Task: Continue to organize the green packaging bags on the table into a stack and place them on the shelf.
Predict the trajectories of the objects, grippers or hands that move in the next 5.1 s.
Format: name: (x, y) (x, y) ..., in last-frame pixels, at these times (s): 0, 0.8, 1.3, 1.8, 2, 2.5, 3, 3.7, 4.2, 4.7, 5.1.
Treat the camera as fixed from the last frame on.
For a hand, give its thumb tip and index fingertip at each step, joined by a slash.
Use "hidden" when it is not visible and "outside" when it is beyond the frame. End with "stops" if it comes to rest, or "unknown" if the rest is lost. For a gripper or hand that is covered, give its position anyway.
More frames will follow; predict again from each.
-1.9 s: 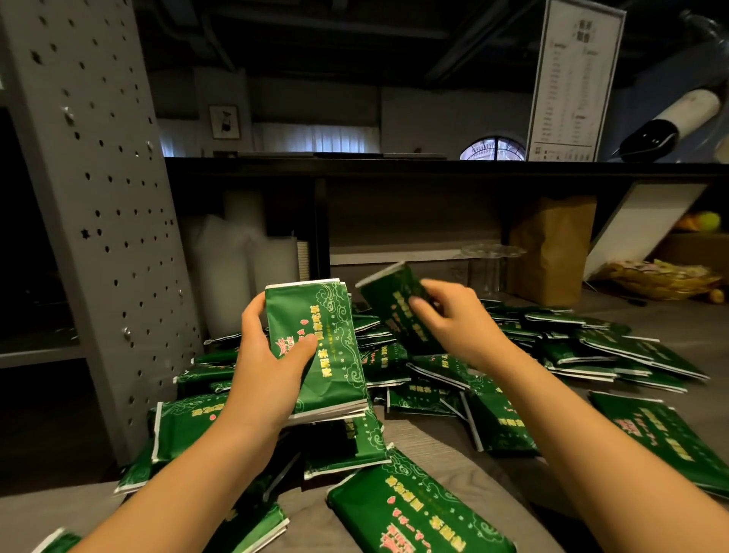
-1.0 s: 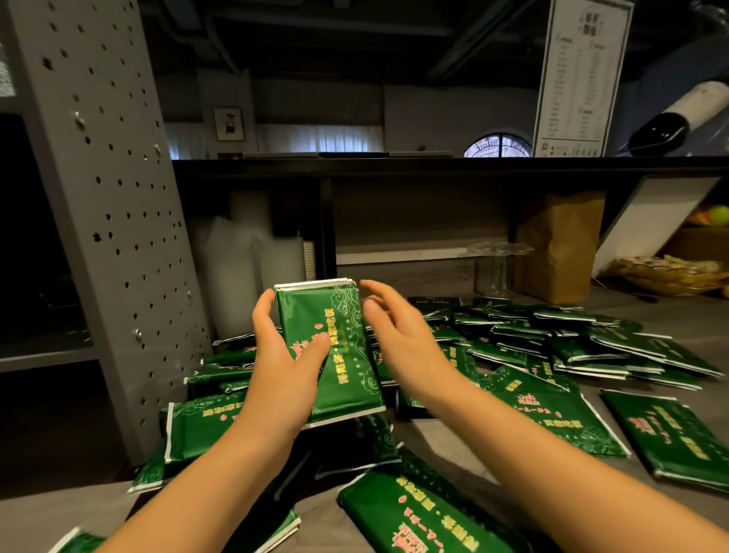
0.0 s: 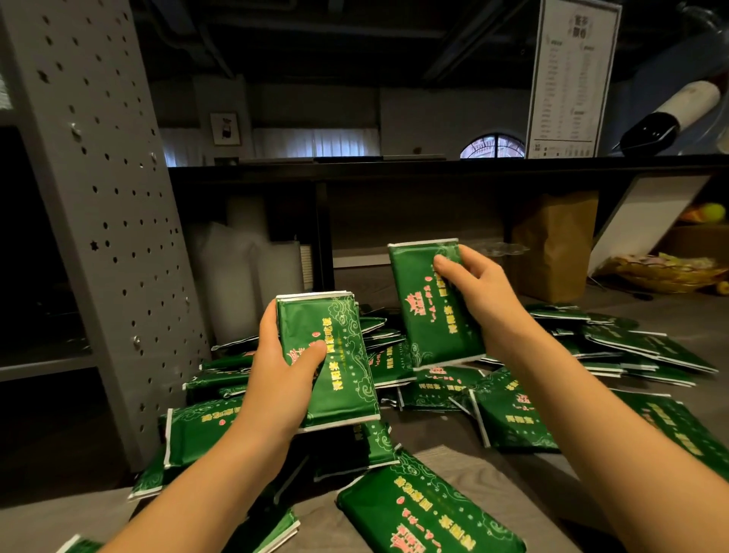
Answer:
stack of green packets: (327, 360) (330, 363) (331, 364) (335, 367) (332, 370) (335, 373) (314, 358) (321, 361) (321, 362) (261, 331) (255, 328)
green packet: (435, 303) (333, 364) (334, 366) (336, 368) (329, 371) hidden hidden hidden hidden hidden hidden
green packet: (437, 389) (437, 389) (436, 379) (431, 299) (389, 334) (342, 376) (314, 361) (319, 363) hidden hidden hidden
green packet: (391, 364) (391, 364) (391, 364) (391, 364) (390, 365) (389, 368) (388, 372) (419, 318) (321, 354) (257, 326) (247, 323)
left hand: (322, 341)/(296, 291) (326, 333)/(285, 287) (327, 334)/(286, 289) (327, 341)/(307, 299) (324, 338)/(305, 297) (343, 346)/(289, 290) (303, 327)/(258, 287) (312, 333)/(276, 291) (321, 322)/(283, 289) (262, 306)/(192, 265) (253, 305)/(185, 269)
right hand: (428, 258)/(423, 258) (409, 350)/(405, 333) (422, 389)/(409, 357) (441, 255)/(433, 280) (395, 284)/(378, 298) (359, 313)/(345, 296) (385, 354)/(388, 356) (415, 301)/(408, 293) (326, 324)/(322, 290) (344, 315)/(346, 300) (321, 326)/(328, 319)

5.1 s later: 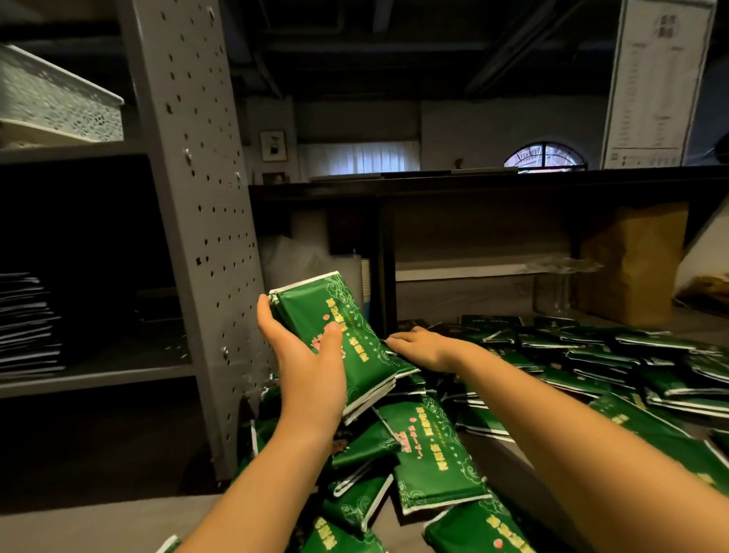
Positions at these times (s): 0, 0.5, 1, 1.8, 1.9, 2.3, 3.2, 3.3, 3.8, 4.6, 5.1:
stack of green packets: (335, 344) (353, 353) (381, 363) (387, 378) (390, 373) (349, 348) (376, 378) (385, 380) (395, 377) (411, 378) (433, 399)
green packet: (336, 341) (358, 350) (387, 359) hidden hidden hidden hidden hidden hidden hidden hidden
green packet: hidden (432, 367) (494, 367) (398, 378) (393, 373) (350, 349) hidden hidden hidden hidden hidden
green packet: (432, 452) (432, 452) (432, 452) (432, 452) (432, 452) (440, 460) (415, 368) (410, 381) (408, 384) (424, 390) (447, 413)
green packet: (478, 530) (478, 530) (478, 530) (478, 530) (478, 530) (478, 530) (478, 530) (478, 530) (478, 530) outside (535, 397)
left hand: (334, 321)/(271, 283) (354, 327)/(293, 287) (377, 338)/(358, 317) (405, 338)/(368, 312) (392, 336)/(359, 310) (346, 318)/(312, 302) (362, 319)/(364, 317) (363, 307)/(370, 313) (403, 343)/(359, 313) (417, 348)/(368, 308) (444, 365)/(437, 344)
right hand: (385, 342)/(389, 335) (449, 367)/(430, 362) (478, 331)/(476, 337) (413, 334)/(392, 325) (429, 329)/(405, 322) (413, 435)/(450, 427) (410, 344)/(403, 305) (401, 350)/(409, 298) (442, 364)/(423, 326) (533, 548)/(498, 449) (540, 380)/(540, 316)

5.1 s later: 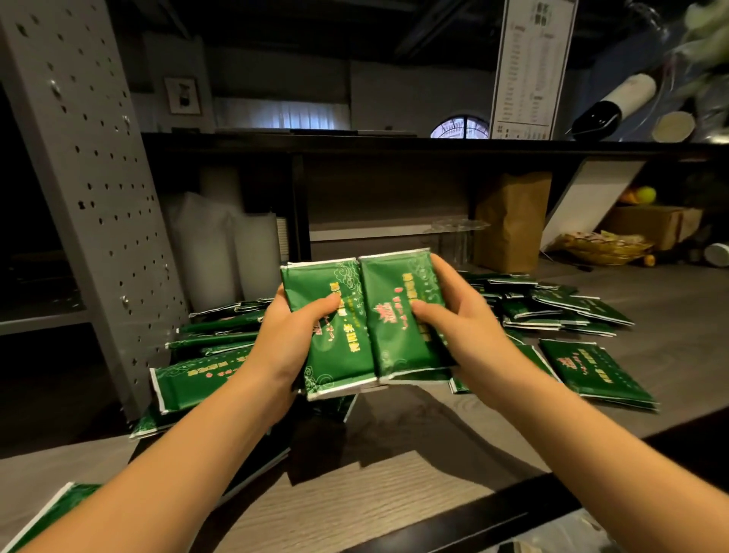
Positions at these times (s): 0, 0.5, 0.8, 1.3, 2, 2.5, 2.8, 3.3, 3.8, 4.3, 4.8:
stack of green packets: (329, 327) (328, 319) (321, 281) (174, 338) (95, 360) (265, 320) (383, 336) (422, 339) (425, 344) (418, 346) (419, 347)
green packet: (404, 315) (328, 315) (321, 277) (157, 346) (57, 376) (258, 324) hidden hidden hidden hidden hidden
green packet: hidden hidden hidden (107, 552) (221, 481) (369, 273) (394, 320) (427, 342) (433, 354) (426, 355) (411, 362)
green packet: (595, 373) (595, 373) (595, 373) (595, 373) (595, 373) (595, 373) (595, 373) (595, 373) (587, 372) (595, 350) (468, 344)
left hand: (337, 297)/(334, 283) (348, 273)/(318, 263) (332, 251)/(315, 239) (168, 296)/(139, 263) (87, 311)/(59, 266) (273, 282)/(254, 258) (354, 253)/(340, 263) (434, 335)/(384, 262) (436, 346)/(389, 267) (430, 341)/(385, 269) (433, 318)/(377, 269)
right hand: (411, 303)/(411, 253) (336, 295)/(359, 242) (346, 272)/(334, 228) (256, 401)/(246, 411) (231, 470)/(230, 418) (366, 305)/(351, 283) (393, 332)/(387, 283) (432, 350)/(427, 287) (564, 350)/(589, 343) (585, 339)/(593, 281) (462, 340)/(463, 287)

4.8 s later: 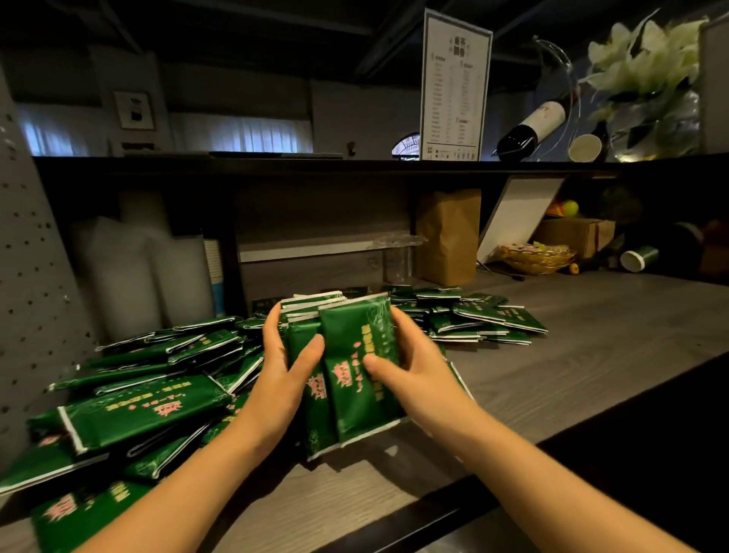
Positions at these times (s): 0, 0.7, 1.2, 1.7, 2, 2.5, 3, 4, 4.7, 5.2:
stack of green packets: (325, 371) (339, 368) (341, 372) (337, 367) (340, 376) (340, 383) (346, 382) outside outside outside
green packet: (363, 366) (327, 398) (328, 398) (321, 391) (327, 403) (323, 411) (334, 405) hidden outside outside
left hand: (334, 341)/(286, 293) (344, 377)/(306, 301) (338, 377)/(314, 305) (347, 365)/(309, 297) (355, 388)/(302, 296) (353, 387)/(303, 303) (359, 374)/(324, 317) outside outside outside
right hand: (365, 360)/(364, 308) (340, 351)/(363, 274) (332, 350)/(387, 279) (331, 341)/(388, 275) (336, 351)/(369, 286) (323, 365)/(361, 290) (336, 355)/(363, 294) outside outside outside

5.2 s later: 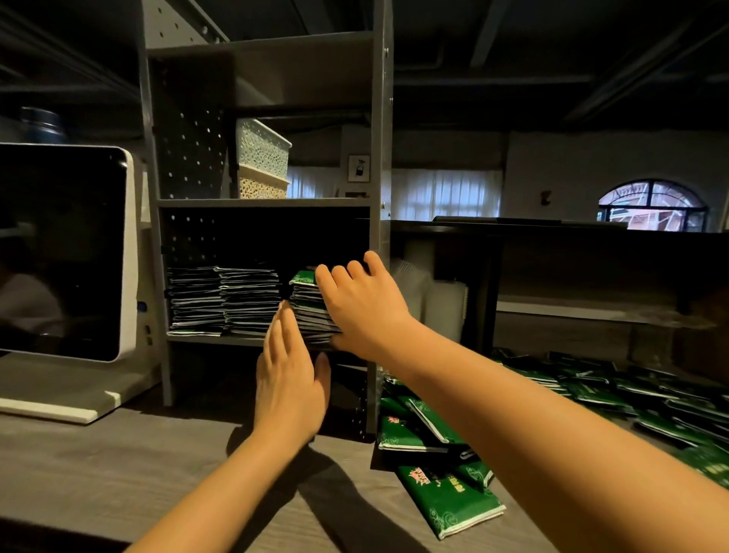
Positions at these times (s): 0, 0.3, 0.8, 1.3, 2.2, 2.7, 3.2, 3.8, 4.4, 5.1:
green packet: hidden hidden hidden hidden (556, 392) (523, 343) (508, 362) (512, 368) hidden hidden
green packet: hidden hidden hidden hidden hidden hidden (583, 446) (610, 395) (528, 361) (533, 374)
green packet: hidden hidden hidden hidden hidden hidden hidden hidden (661, 428) (640, 436)
left hand: (321, 346)/(278, 301) (337, 345)/(285, 306) (422, 391)/(411, 333) (511, 388)/(490, 345) (518, 400)/(496, 365) (523, 348)/(503, 309) (504, 357)/(482, 315) (507, 367)/(492, 334) (526, 359)/(517, 338) (531, 375)/(504, 328)
right hand: (331, 327)/(321, 256) (328, 311)/(316, 251) (433, 366)/(419, 344) (551, 379)/(536, 370) (556, 389)/(552, 380) (532, 347)/(521, 317) (552, 413)/(549, 405) (600, 382)/(595, 368) (526, 355)/(525, 329) (610, 434)/(611, 388)

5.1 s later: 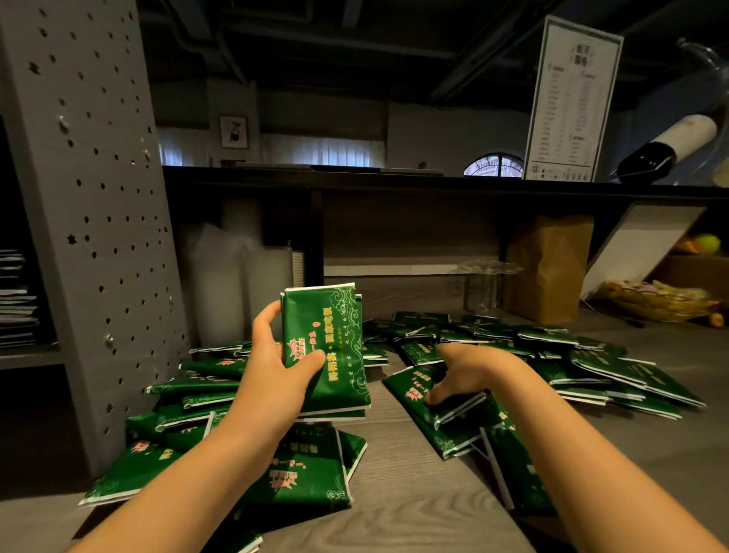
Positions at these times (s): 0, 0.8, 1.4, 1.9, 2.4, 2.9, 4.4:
green packet: (442, 393) (382, 299) (308, 341) (309, 345) (271, 345) hidden hidden
green packet: (447, 429) (447, 429) (447, 429) (416, 387) (319, 329) (309, 358) (355, 428)
green packet: (524, 470) (524, 470) (524, 470) (524, 470) (524, 470) (524, 470) (397, 379)
left hand: (322, 351)/(293, 296) (303, 345)/(284, 310) (308, 334)/(273, 296) (306, 338)/(266, 292) (283, 317)/(266, 287) (328, 331)/(295, 286) (357, 378)/(344, 364)
right hand: (422, 395)/(430, 344) (386, 300)/(377, 284) (363, 322)/(356, 315) (409, 378)/(404, 339) (340, 310)/(336, 269) (373, 307)/(364, 272) (386, 379)/(376, 363)

